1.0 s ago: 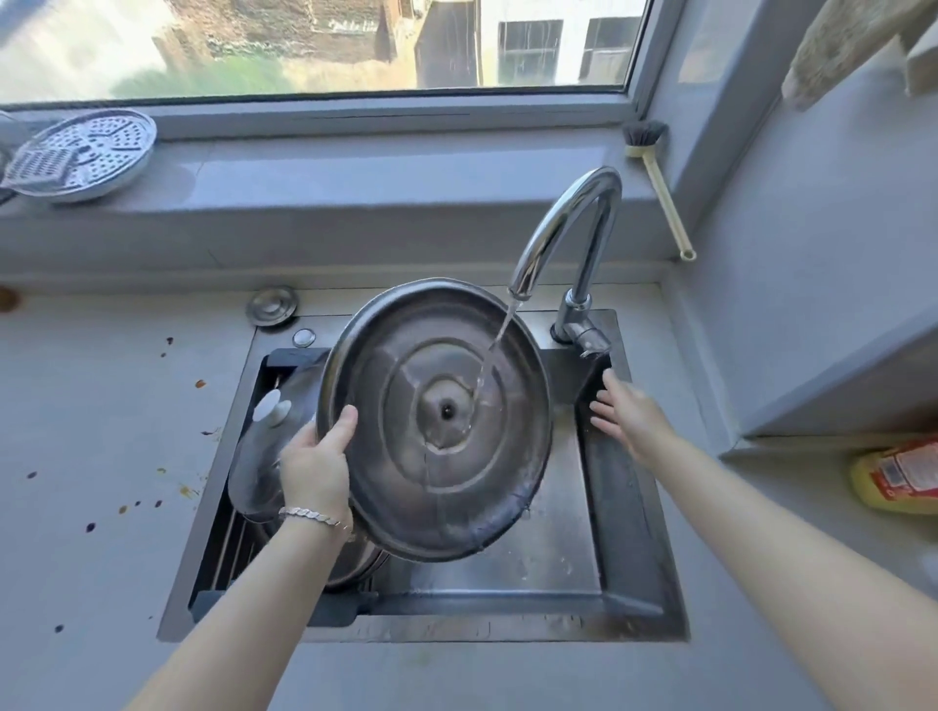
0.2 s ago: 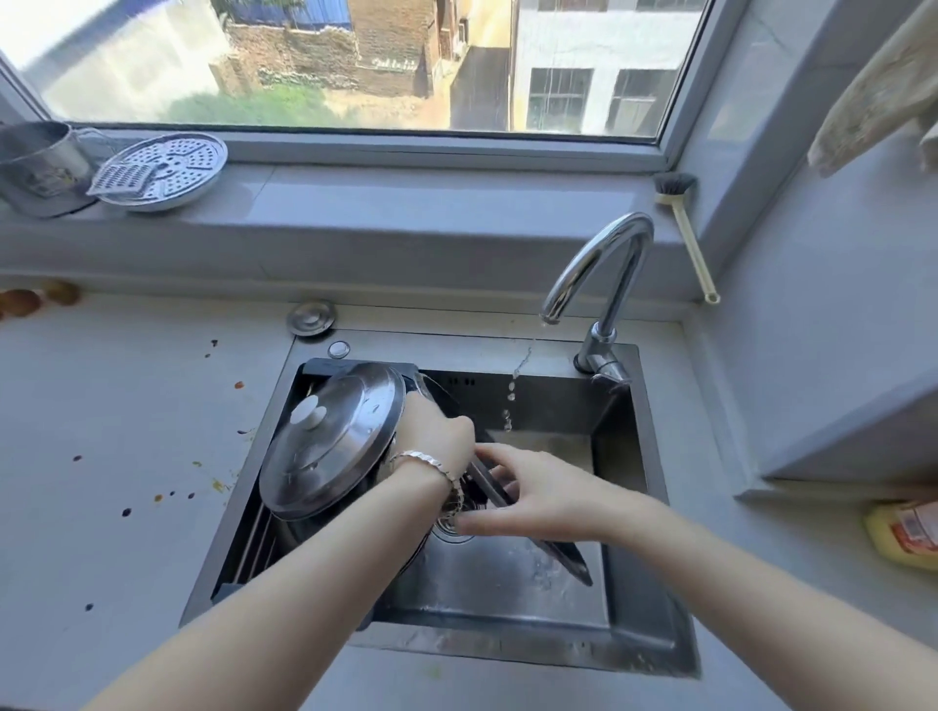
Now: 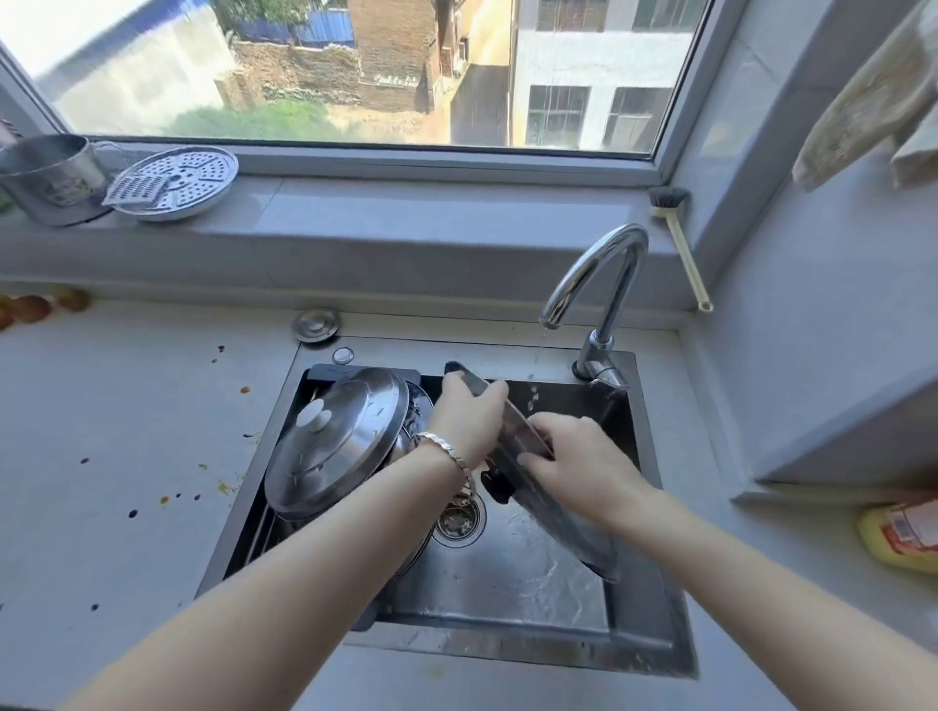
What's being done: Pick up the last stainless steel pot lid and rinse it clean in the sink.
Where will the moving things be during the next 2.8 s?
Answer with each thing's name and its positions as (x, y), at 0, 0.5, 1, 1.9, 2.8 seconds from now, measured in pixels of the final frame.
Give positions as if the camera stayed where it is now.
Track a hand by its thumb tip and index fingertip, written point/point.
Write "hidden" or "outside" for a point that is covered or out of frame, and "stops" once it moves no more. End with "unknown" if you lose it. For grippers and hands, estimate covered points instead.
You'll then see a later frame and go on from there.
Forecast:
large stainless steel pot lid with black knob: (528, 472) (549, 481) (366, 385) (329, 496) (314, 481)
left hand: (504, 385)/(483, 388) (425, 461)/(440, 454) (247, 462)/(261, 446) (271, 524)/(268, 516) (275, 536)/(274, 526)
right hand: (521, 452)/(521, 455) (545, 425)/(538, 423) (405, 304)/(406, 287) (388, 452)/(411, 442) (351, 449)/(355, 421)

